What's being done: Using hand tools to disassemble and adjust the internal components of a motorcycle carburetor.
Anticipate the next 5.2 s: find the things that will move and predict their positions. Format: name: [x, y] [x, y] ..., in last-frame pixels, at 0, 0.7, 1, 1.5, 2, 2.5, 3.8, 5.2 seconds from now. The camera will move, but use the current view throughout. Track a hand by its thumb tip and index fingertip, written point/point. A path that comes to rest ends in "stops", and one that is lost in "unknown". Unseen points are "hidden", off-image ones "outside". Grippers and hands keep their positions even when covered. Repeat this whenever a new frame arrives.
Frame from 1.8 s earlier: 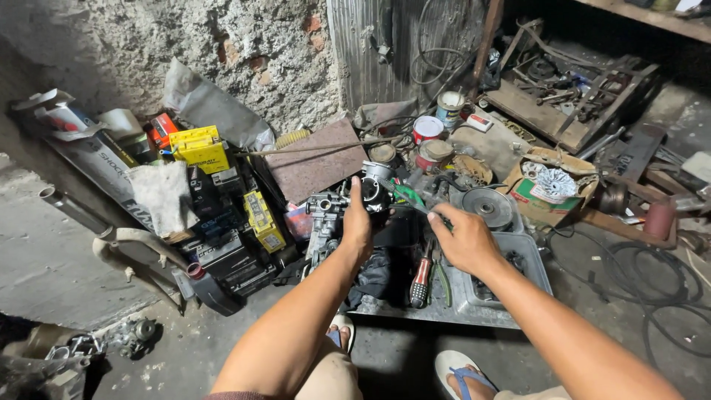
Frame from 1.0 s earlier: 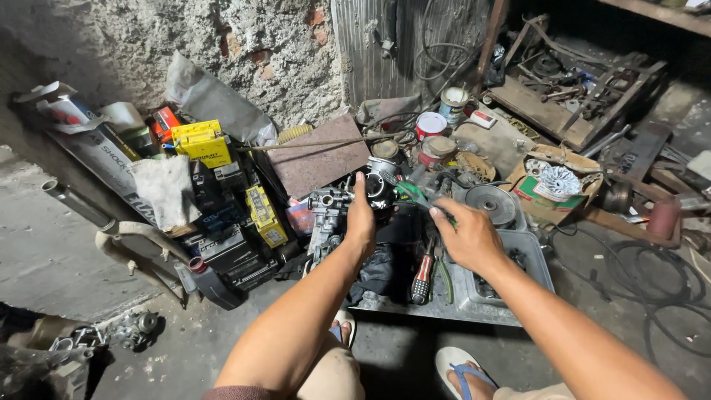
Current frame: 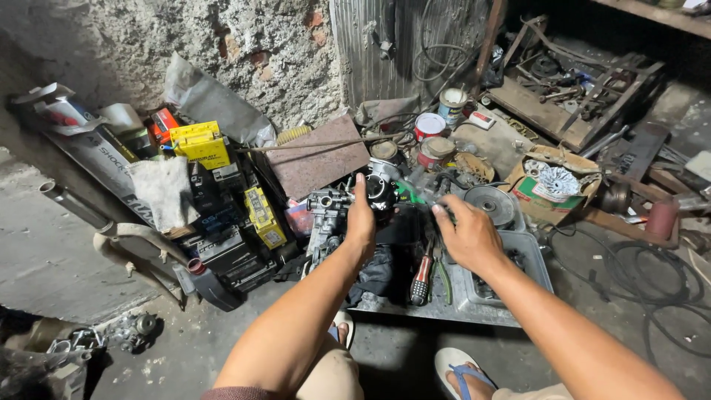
left hand: [359, 174]/[373, 194] [364, 172]/[374, 194] [370, 179]/[362, 197] [386, 183]/[363, 192] [408, 199]/[367, 186] [405, 204]/[363, 186] [395, 198]/[355, 190] [404, 207]/[360, 181]
right hand: [438, 209]/[438, 206] [441, 210]/[443, 208] [442, 208]/[443, 204] [443, 206]/[444, 202] [446, 210]/[449, 202] [443, 210]/[444, 202] [447, 214]/[452, 210] [451, 210]/[455, 203]

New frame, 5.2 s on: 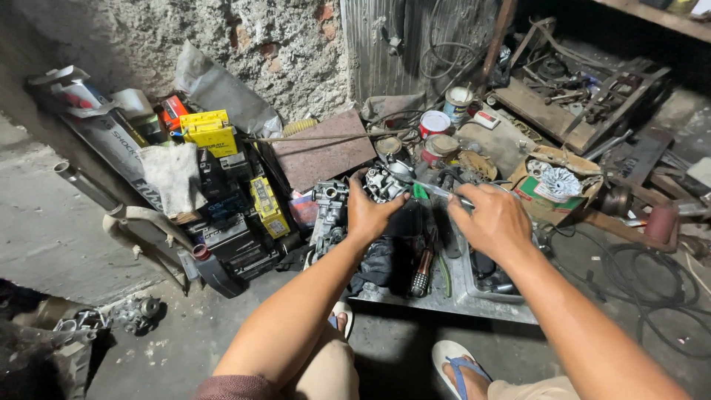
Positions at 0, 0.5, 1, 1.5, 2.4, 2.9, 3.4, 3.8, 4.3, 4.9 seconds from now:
right hand: [453, 203]/[457, 196] [454, 203]/[459, 199] [449, 205]/[453, 202] [442, 208]/[446, 201] [440, 206]/[445, 199] [437, 206]/[442, 203] [438, 209]/[440, 203] [438, 207]/[443, 199] [445, 202]/[450, 190] [439, 209]/[442, 199]

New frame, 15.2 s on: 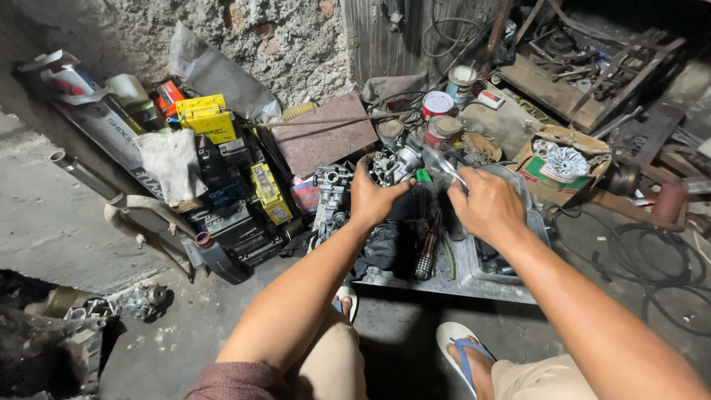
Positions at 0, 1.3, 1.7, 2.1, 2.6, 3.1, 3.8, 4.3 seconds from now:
silver and black carburetor: [392, 164] [386, 162] [388, 164] [384, 159] [383, 151] [375, 156] [380, 162] [366, 157]
slim metal wire brush: [443, 163] [440, 163] [448, 159] [447, 155] [435, 164] [431, 172] [433, 171] [439, 194]
left hand: [410, 183]/[371, 158] [381, 184]/[378, 143] [389, 193]/[380, 144] [397, 187]/[359, 148] [396, 166]/[364, 156] [370, 152]/[346, 157] [371, 155]/[357, 161] [352, 144]/[361, 149]
right hand: [453, 187]/[458, 179] [457, 186]/[462, 175] [461, 185]/[465, 175] [462, 183]/[461, 172] [452, 182]/[450, 170] [447, 189]/[445, 176] [448, 189]/[446, 176] [450, 217]/[452, 207]

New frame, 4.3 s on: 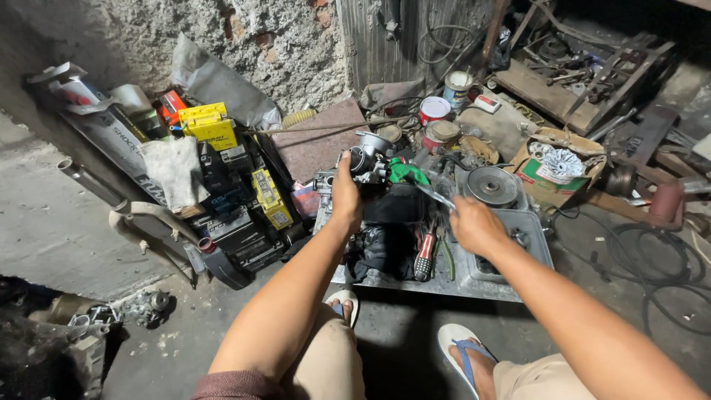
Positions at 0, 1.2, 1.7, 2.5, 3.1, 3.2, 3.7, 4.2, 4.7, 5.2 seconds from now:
silver and black carburetor: [366, 161] [374, 162] [382, 162] [389, 166] [381, 169] [381, 170] [378, 165] stops
slim metal wire brush: [438, 197] [441, 195] [422, 172] [433, 179] [432, 178] [431, 179] [429, 178] [436, 179] [433, 177] [445, 181]
left hand: [352, 148]/[361, 154] [360, 154]/[343, 166] [377, 159]/[345, 165] [410, 192]/[368, 167] [401, 197]/[361, 168] [403, 198]/[362, 169] [400, 190]/[354, 167] [400, 186]/[358, 166] [396, 181]/[358, 163] [383, 160]/[353, 158]
right hand: [449, 219]/[451, 209] [455, 216]/[461, 206] [441, 183]/[446, 183] [451, 192]/[454, 186] [450, 193]/[451, 185] [446, 194]/[448, 186] [446, 194]/[448, 186] [453, 193]/[455, 191] stops

